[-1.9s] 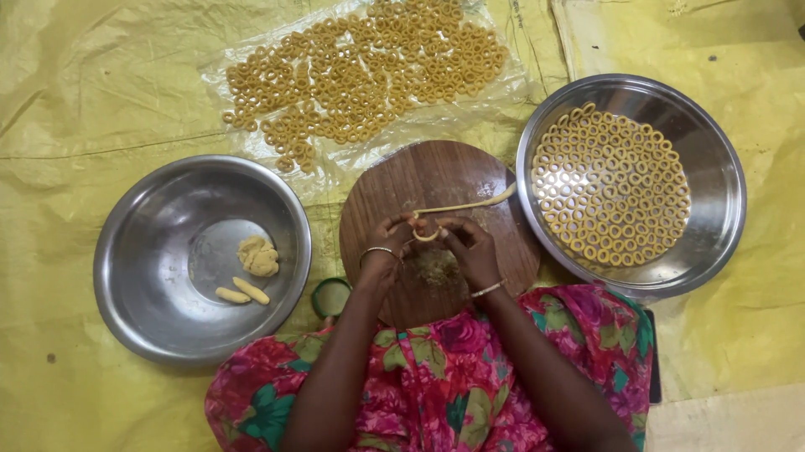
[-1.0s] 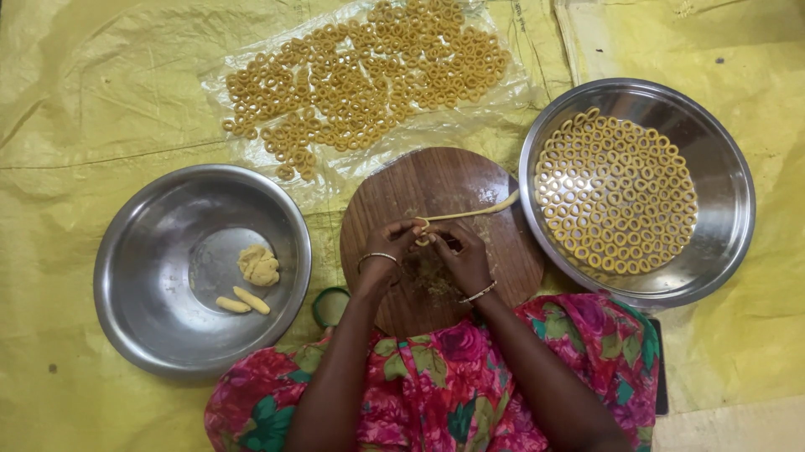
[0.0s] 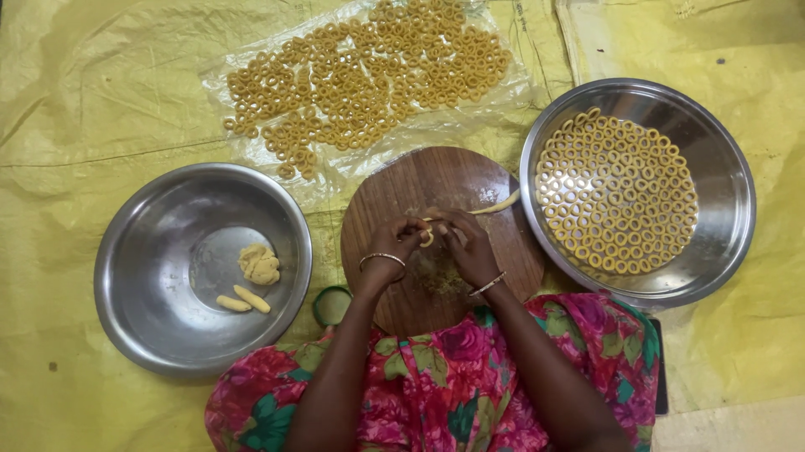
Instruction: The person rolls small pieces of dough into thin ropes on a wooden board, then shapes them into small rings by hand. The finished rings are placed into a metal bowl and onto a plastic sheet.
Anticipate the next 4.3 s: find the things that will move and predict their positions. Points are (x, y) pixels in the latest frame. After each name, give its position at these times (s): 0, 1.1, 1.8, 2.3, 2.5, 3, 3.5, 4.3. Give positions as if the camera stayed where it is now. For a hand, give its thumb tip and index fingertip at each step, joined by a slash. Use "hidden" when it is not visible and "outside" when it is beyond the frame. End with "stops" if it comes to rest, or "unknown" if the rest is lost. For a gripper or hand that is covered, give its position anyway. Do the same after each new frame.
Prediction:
small dough ring: (426, 236) (422, 229) (424, 229) (415, 218) (411, 218) (403, 215) stops
left hand: (426, 233)/(425, 227) (419, 223)/(418, 217) (419, 222)/(420, 218) (413, 219)/(410, 210) (411, 219)/(410, 213) (423, 225)/(425, 223) (426, 222)/(428, 222) (431, 227)/(426, 221)
right hand: (440, 229)/(434, 218) (431, 231)/(430, 223) (433, 229)/(431, 224) (448, 221)/(445, 210) (452, 221)/(451, 210) (444, 244)/(445, 235) (443, 232)/(443, 223) (439, 232)/(443, 221)

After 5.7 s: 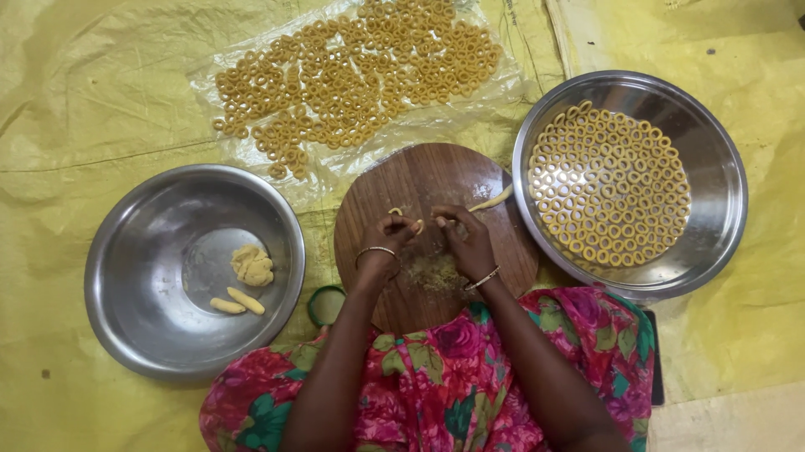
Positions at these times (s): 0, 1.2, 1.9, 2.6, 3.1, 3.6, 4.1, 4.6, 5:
long thin dough rope: (478, 207) (473, 206) (482, 206) (498, 198) stops
small dough ring: (419, 226) (387, 237) (387, 237) (387, 237) (387, 237) hidden hidden hidden hidden
small dough ring: hidden hidden (456, 222) (457, 221) (446, 226) (435, 232) (442, 227) (442, 226) (442, 220)
left hand: (418, 225)/(415, 223) (436, 221)/(439, 222) (448, 214)/(448, 213) (457, 219)/(453, 215) (431, 214)/(426, 208) (428, 221)/(426, 217) (438, 225)/(437, 219) (436, 223)/(434, 212) (433, 220)/(433, 208)
right hand: (439, 221)/(436, 210) (449, 246)/(448, 233) (466, 224)/(466, 216) (465, 221)/(461, 208) (460, 228)/(458, 211) (442, 238)/(438, 225) (449, 228)/(445, 220) (454, 224)/(450, 218) (460, 222)/(450, 215)

